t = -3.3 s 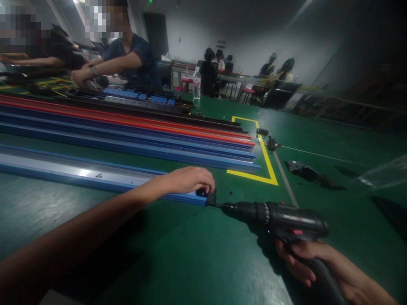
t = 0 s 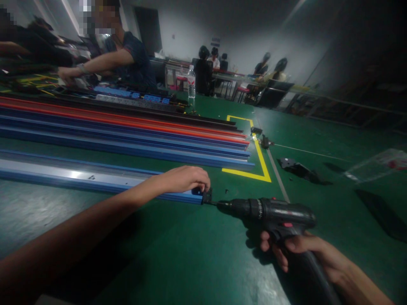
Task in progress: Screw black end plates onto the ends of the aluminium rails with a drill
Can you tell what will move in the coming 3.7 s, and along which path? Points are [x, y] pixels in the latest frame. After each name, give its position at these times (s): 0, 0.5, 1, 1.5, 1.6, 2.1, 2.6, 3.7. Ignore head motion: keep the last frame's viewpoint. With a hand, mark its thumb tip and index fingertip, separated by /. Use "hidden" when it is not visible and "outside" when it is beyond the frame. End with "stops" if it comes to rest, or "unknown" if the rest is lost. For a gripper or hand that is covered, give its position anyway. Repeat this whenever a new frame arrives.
left hand: [202, 185]/[206, 193] [203, 188]/[206, 195] [205, 193]/[214, 194] [204, 189]/[205, 195] stops
right hand: [292, 250]/[266, 238] [289, 248]/[268, 238] [289, 246]/[271, 240] [285, 239]/[273, 243] [285, 234]/[273, 241] [283, 241]/[272, 240] stops

